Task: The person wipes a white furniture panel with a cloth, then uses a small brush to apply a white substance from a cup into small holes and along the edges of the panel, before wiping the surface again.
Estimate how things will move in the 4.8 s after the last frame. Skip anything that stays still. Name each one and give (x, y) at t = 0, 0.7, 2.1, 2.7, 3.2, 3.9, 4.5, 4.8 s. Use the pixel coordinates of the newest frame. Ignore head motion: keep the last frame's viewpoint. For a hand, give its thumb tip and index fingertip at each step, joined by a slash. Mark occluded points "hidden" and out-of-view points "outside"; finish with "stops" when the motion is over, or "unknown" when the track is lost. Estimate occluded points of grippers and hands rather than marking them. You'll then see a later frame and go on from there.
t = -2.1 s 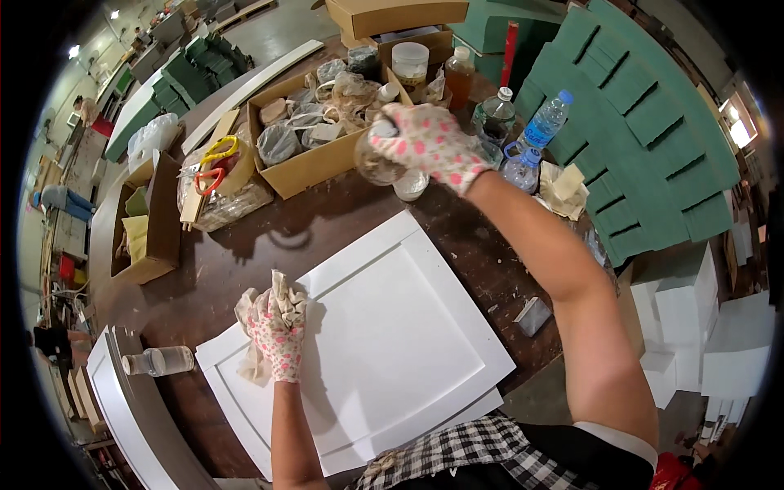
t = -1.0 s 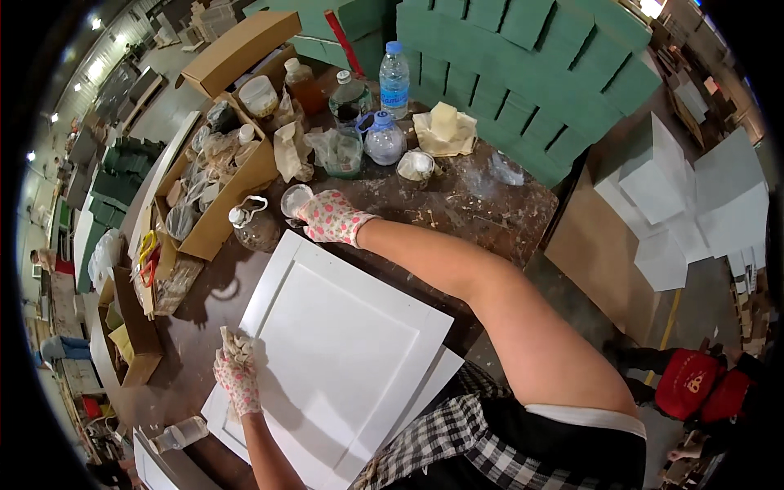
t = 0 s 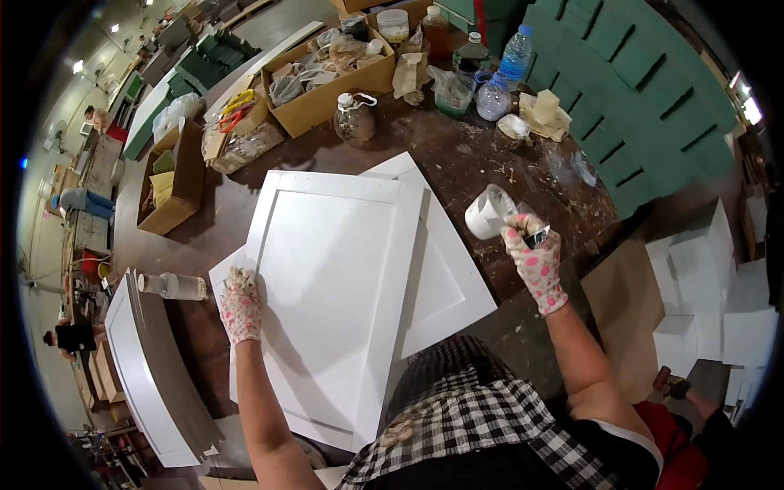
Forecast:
white cabinet door panel: (328, 294) (343, 259) (341, 271) stops
beige wiping cloth: (241, 287) (248, 274) (247, 319) (240, 349) stops
plastic cup of white filler: (490, 212) (506, 316) (383, 274) (282, 374) (318, 366) (355, 377) (362, 394) (360, 397)
small black-handled applicator: (537, 235) (558, 337) (438, 296) hidden hidden (370, 379) (360, 393) (356, 400)
left hand: (250, 279)/(237, 268) (257, 269)/(238, 263) (253, 306)/(246, 290) (313, 389)/(274, 319) (340, 383)/(322, 329) (366, 393)/(362, 351) (370, 418)/(367, 381) (370, 421)/(365, 385)
right hand: (504, 229)/(504, 224) (524, 321)/(525, 312) (411, 295)/(408, 283) (311, 395)/(302, 386) (394, 386)/(388, 364) (384, 397)/(388, 386) (366, 408)/(362, 393) (361, 410)/(358, 396)

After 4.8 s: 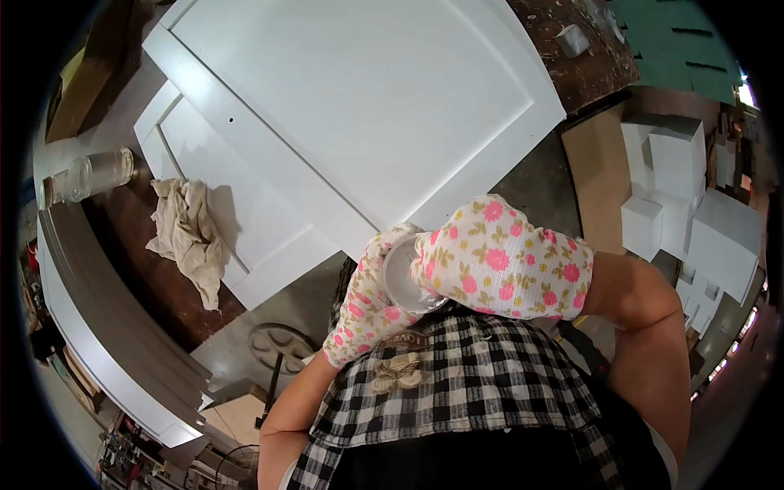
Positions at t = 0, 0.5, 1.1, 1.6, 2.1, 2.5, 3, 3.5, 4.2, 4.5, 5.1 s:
plastic cup of white filler: (412, 272) (409, 274) (405, 275) (408, 271) (430, 234) (450, 222) (452, 238) (451, 238) (450, 236) (452, 235) (454, 230)
small black-handled applicator: (445, 269) (430, 294) (421, 294) (425, 294) (525, 203) (572, 164) (553, 156) (554, 154) (551, 156) stops
left hand: (426, 310)/(414, 250) (421, 311)/(409, 249) (414, 307)/(405, 250) (414, 305)/(401, 240) (438, 261)/(421, 192) (465, 250)/(453, 178) (462, 257)/(453, 185) (460, 257)/(455, 187) (459, 255)/(450, 184) (457, 252)/(456, 180) (466, 253)/(455, 179)
right hand: (455, 285)/(437, 262) (447, 288)/(432, 266) (436, 293)/(425, 270) (430, 283)/(422, 261) (531, 212)/(516, 190) (571, 180)/(580, 153) (552, 174)/(562, 148) (556, 175)/(564, 150) (553, 178)/(559, 153) (555, 181)/(553, 154) (556, 183)/(553, 147)

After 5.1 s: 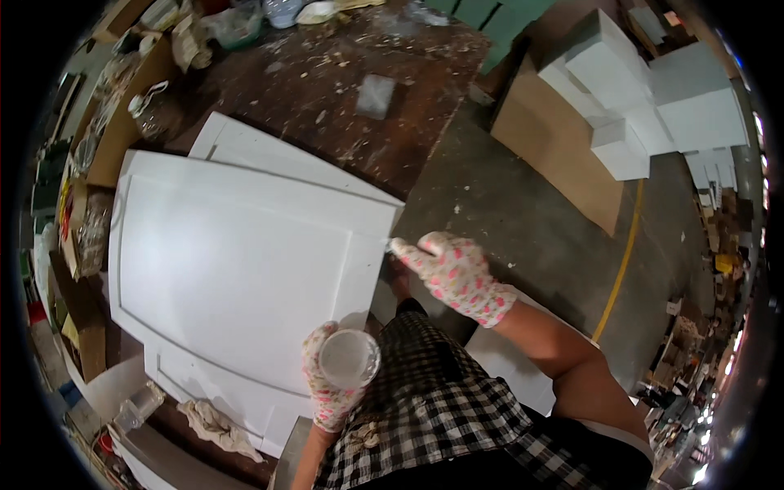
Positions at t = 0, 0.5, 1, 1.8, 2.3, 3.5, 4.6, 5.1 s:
plastic cup of white filler: (348, 359) (339, 358) (246, 372) (238, 382) (237, 383) (238, 382) (242, 375) (243, 375)
small black-handled applicator: (393, 247) (400, 246) (410, 291) (364, 382) (372, 374) (370, 378) (367, 405) (365, 400)
left hand: (372, 363)/(326, 328) (365, 356)/(320, 325) (273, 377)/(232, 359) (260, 386)/(226, 378) (260, 386)/(229, 377) (264, 386)/(230, 377) (266, 378)/(233, 371) (267, 380)/(237, 372)
right hand: (422, 261)/(394, 240) (415, 261)/(405, 237) (411, 302)/(404, 280) (386, 385)/(363, 380) (385, 379)/(378, 373) (401, 381)/(369, 378) (397, 404)/(367, 405) (393, 402)/(365, 403)

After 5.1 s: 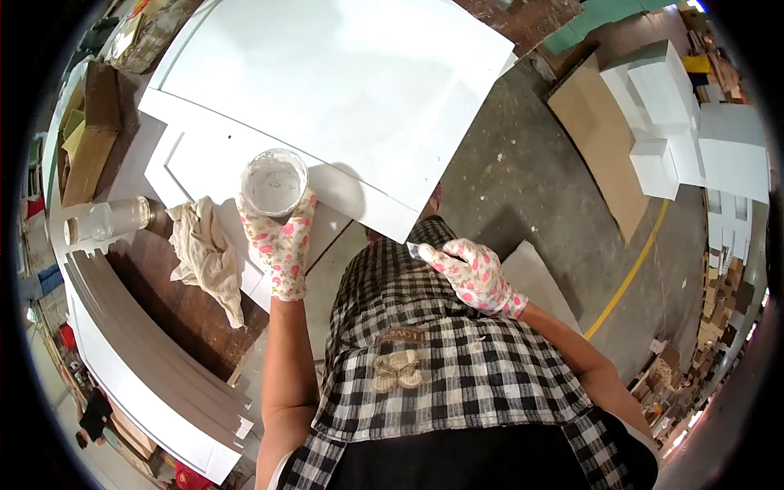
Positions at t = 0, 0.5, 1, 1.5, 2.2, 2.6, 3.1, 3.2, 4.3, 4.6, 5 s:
plastic cup of white filler: (273, 184) (276, 183) (279, 181) (297, 184) (382, 64) outside outside outside hidden hidden hidden
small black-handled applicator: (414, 250) (411, 251) (414, 248) (399, 274) (452, 2) outside outside outside outside outside outside
left hand: (303, 195)/(266, 180) (306, 194)/(266, 177) (314, 194)/(269, 172) (329, 198)/(275, 165) (411, 81)/(362, 42) outside outside outside outside (258, 82)/(229, 63) (239, 261)/(202, 283)
right hand: (441, 265)/(418, 248) (435, 261)/(411, 245) (435, 261)/(419, 241) (432, 276)/(407, 272) (472, 28)/(450, 19) outside (499, 1)/outside (495, 6)/(481, 1) outside outside outside

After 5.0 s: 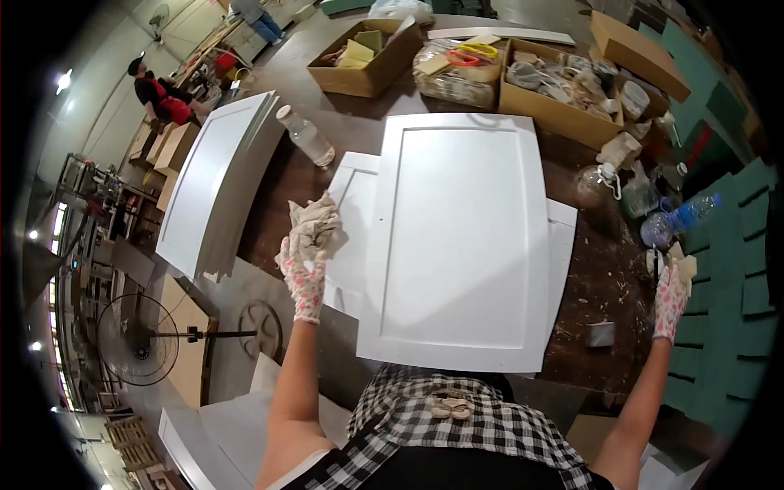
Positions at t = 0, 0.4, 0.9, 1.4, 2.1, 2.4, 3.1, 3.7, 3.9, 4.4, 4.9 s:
white cabinet door panel: (459, 239) (459, 239) (459, 239) (449, 231) (360, 185) (415, 267) (437, 259) (457, 262) (455, 265) (442, 268) (446, 272)
beige wiping cloth: (314, 228) (357, 208) (526, 257) (429, 286) (491, 286) (511, 324) (502, 364) (469, 385) (451, 388) (524, 274) (348, 229)
left hand: (319, 254)/(296, 235) (360, 245)/(352, 221) (361, 363)/(367, 355) (370, 326)/(370, 310) (237, 317)/(227, 307) (271, 353)/(270, 345) (290, 305)/(304, 321) (322, 228)/(326, 234) (326, 230)/(321, 225) (338, 256)/(323, 225) (340, 268)/(325, 236)
right hand: (664, 269)/(670, 258) (502, 265)/(498, 249) (542, 266)/(550, 257) (448, 295)/(452, 274) (505, 297)/(501, 280) (524, 312)/(516, 296) (507, 340)/(499, 345) (492, 365)/(479, 363) (476, 378)/(467, 376) (528, 282)/(544, 267) (351, 248)/(345, 221)

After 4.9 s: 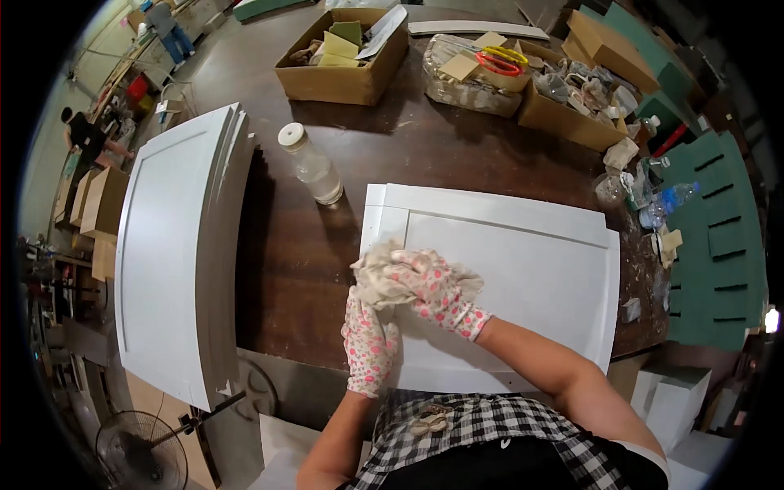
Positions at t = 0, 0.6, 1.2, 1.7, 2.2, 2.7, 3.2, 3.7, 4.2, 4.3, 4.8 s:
beige wiping cloth: (394, 277) (596, 221) (604, 236) (457, 263) (378, 268) (386, 270) (399, 267) (401, 264) (388, 267) (382, 270) (372, 269)
gray sanding pad: (631, 310) (631, 310) (631, 310) (634, 304) (603, 229) (531, 197) (446, 181) hidden hidden hidden hidden
left hand: (392, 324)/(363, 291) (390, 321)/(362, 289) (373, 312)/(357, 279) (454, 265)/(448, 246) (383, 263)/(359, 248) (395, 272)/(377, 255) (400, 290)/(381, 258) (401, 279)/(390, 254) (398, 271)/(378, 253) (389, 272)/(371, 255) (371, 267)/(353, 247)
right hand: (402, 298)/(385, 266) (578, 236)/(591, 219) (598, 248)/(603, 232) (627, 297)/(637, 291) (597, 243)/(607, 218) (526, 204)/(522, 192) (437, 190)/(431, 167) (405, 192)/(391, 170) (473, 195)/(463, 176) (516, 196)/(508, 178) (585, 207)/(581, 194)

